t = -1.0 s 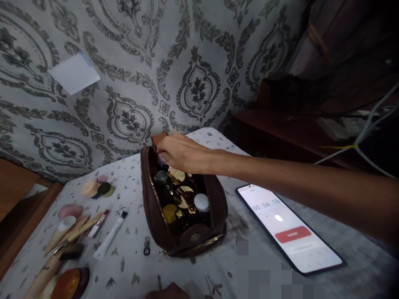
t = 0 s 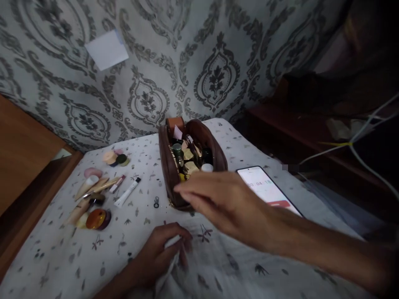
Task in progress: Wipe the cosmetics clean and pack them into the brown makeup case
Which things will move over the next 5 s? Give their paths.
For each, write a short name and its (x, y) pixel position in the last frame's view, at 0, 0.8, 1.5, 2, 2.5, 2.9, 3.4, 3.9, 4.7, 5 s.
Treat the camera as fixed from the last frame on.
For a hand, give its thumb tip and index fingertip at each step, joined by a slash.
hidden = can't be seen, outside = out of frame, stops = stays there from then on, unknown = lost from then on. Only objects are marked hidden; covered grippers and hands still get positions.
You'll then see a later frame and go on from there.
white cleaning wipe: (174, 248) (110, 253) (89, 203) (81, 185) (84, 197) (87, 209) (92, 232) (79, 244) (74, 229) (81, 228)
beige tube with metallic cap: (105, 186) (105, 186) (105, 186) (105, 186) (102, 188) (99, 180) (131, 213) (123, 224) (116, 232) (117, 232)
left hand: (183, 237)/(190, 242) (121, 263)/(127, 225) (109, 185)/(108, 180) (79, 188)/(85, 185) (89, 199)/(92, 187) (84, 195)/(85, 193) (93, 236)/(103, 225) (86, 239)/(91, 242) (76, 219)/(95, 220) (84, 221)/(97, 212)
right hand: (184, 192)/(180, 204) (106, 238)/(114, 227) (129, 234)/(130, 234) (131, 234)/(131, 235) (130, 234)/(131, 235) (126, 236)/(130, 235) (132, 217)/(134, 222) (119, 237)/(129, 234) (117, 263)/(130, 266) (107, 273)/(125, 262)

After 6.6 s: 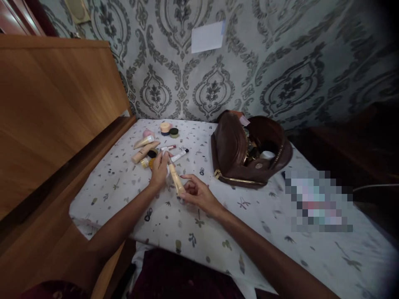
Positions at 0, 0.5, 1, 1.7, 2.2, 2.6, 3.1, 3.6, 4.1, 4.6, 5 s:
white cleaning wipe: (165, 158) (177, 172) (175, 170) (182, 182) (182, 179) (182, 176) (159, 162) (180, 173) (222, 166) (258, 120) (255, 122)
beige tube with metallic cap: (175, 177) (184, 175) (184, 178) (174, 199) (178, 173) (179, 163) (173, 173) (182, 160) (262, 161) (353, 89) (274, 100)
left hand: (168, 150)/(172, 157) (182, 161)/(183, 155) (183, 161)/(184, 160) (192, 189)/(187, 193) unknown
right hand: (178, 195)/(179, 180) (184, 187)/(184, 180) (184, 190)/(182, 182) (196, 179)/(190, 178) (201, 176)/(199, 176) (191, 182)/(195, 181) (182, 194)/(187, 190) (187, 191)/(191, 180) (322, 146)/(303, 162) (391, 74)/(361, 92) (287, 90)/(279, 96)

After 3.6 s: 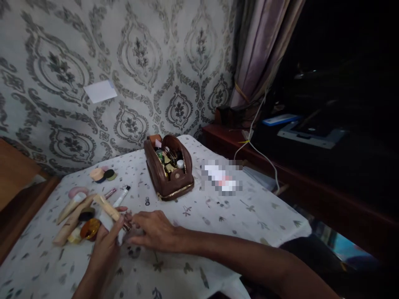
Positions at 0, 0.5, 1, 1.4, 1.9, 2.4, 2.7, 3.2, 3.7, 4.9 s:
white cleaning wipe: (112, 226) (144, 197) (160, 144) (162, 145) (160, 145) (159, 145) (159, 146) (132, 144) (89, 196) (135, 219)
beige tube with metallic cap: (110, 210) (162, 181) (185, 117) (164, 127) (156, 135) hidden hidden hidden hidden hidden
white tube with black cap: (122, 196) (122, 196) (122, 196) (122, 196) (122, 196) (122, 196) (122, 196) (122, 196) (122, 196) (139, 202)
left hand: (125, 215)/(124, 209) (157, 197)/(153, 199) (160, 143)/(164, 139) (163, 144)/(165, 145) (162, 145)/(162, 147) (162, 145)/(161, 147) (162, 146)/(163, 145) (142, 143)/(140, 142) (88, 191)/(94, 196) (139, 216)/(140, 205)
right hand: (126, 242)/(129, 225) (172, 162)/(174, 174) (191, 108)/(189, 117) (167, 119)/(166, 124) (157, 133)/(158, 138) (161, 143)/(159, 145) (161, 142)/(159, 145) (162, 142)/(159, 145) (154, 146)/(147, 147) (135, 205)/(135, 205)

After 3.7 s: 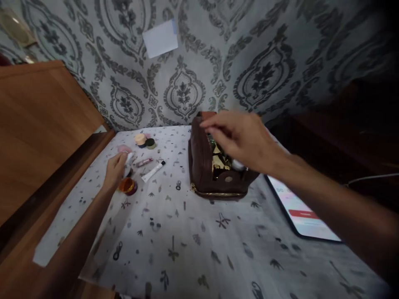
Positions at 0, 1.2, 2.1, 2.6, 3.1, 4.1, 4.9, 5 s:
white cleaning wipe: (129, 160) (162, 200) (147, 209) (148, 191) (144, 204) (144, 196) stops
white tube with black cap: (153, 171) (170, 184) (165, 192) (154, 211) (156, 198) (161, 197) stops
left hand: (129, 156)/(133, 161) (166, 200)/(171, 188) (153, 199)/(161, 184) (150, 188)/(154, 185) (149, 186)/(153, 184) (147, 187)/(151, 180) (148, 187)/(148, 193) (149, 188)/(146, 195)
right hand: (211, 130)/(199, 128) (166, 190)/(166, 186) (158, 202)/(162, 193) (147, 215)/(145, 212) (152, 212)/(153, 205) (155, 204)/(160, 202) (160, 205)/(160, 198) (160, 207)/(158, 200)

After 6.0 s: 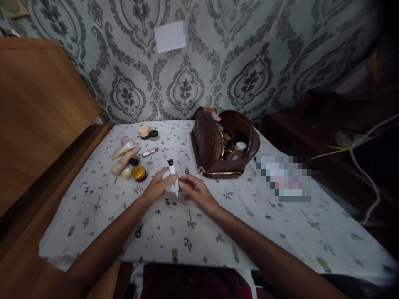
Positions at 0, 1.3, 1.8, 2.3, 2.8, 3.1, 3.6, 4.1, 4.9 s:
white cleaning wipe: (171, 184) (182, 188) (168, 181) (171, 185) (181, 187) (198, 163) (218, 179) (208, 187) (204, 189)
white tube with black cap: (173, 174) (177, 168) (165, 168) (168, 168) (194, 174) (245, 156) (239, 98) (217, 109) hidden
left hand: (178, 174)/(178, 178) (184, 177)/(183, 171) (173, 170)/(176, 171) (175, 172)/(178, 172) (187, 179)/(181, 186) (210, 156)/(204, 165) (227, 176)/(224, 180) (214, 183)/(211, 185) (209, 185)/(204, 182)
right hand: (178, 182)/(177, 183) (178, 185)/(186, 185) (177, 185)/(175, 188) (174, 188)/(172, 189) (199, 173)/(196, 172) (260, 142)/(251, 153) (245, 88)/(241, 98) (221, 107)/(219, 113) (213, 121)/(216, 119)

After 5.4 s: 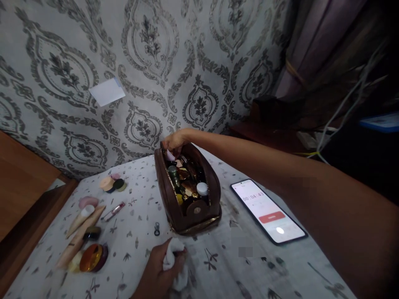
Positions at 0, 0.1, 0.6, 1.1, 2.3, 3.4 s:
white cleaning wipe: (176, 261) (176, 261) (172, 263) (142, 242) (127, 254) (116, 266)
pink lip gloss tube: (113, 212) (113, 212) (113, 212) (113, 212) hidden (153, 247)
left hand: (179, 255)/(178, 246) (180, 254)/(181, 248) (179, 254)/(179, 257) (149, 235)/(151, 237) (134, 238)/(125, 251) (129, 249)/(127, 262)
right hand: (172, 157)/(171, 158) (172, 157)/(170, 159) (165, 136)/(164, 140) (132, 231)/(135, 240) (129, 285)/(138, 272) (136, 264)/(144, 245)

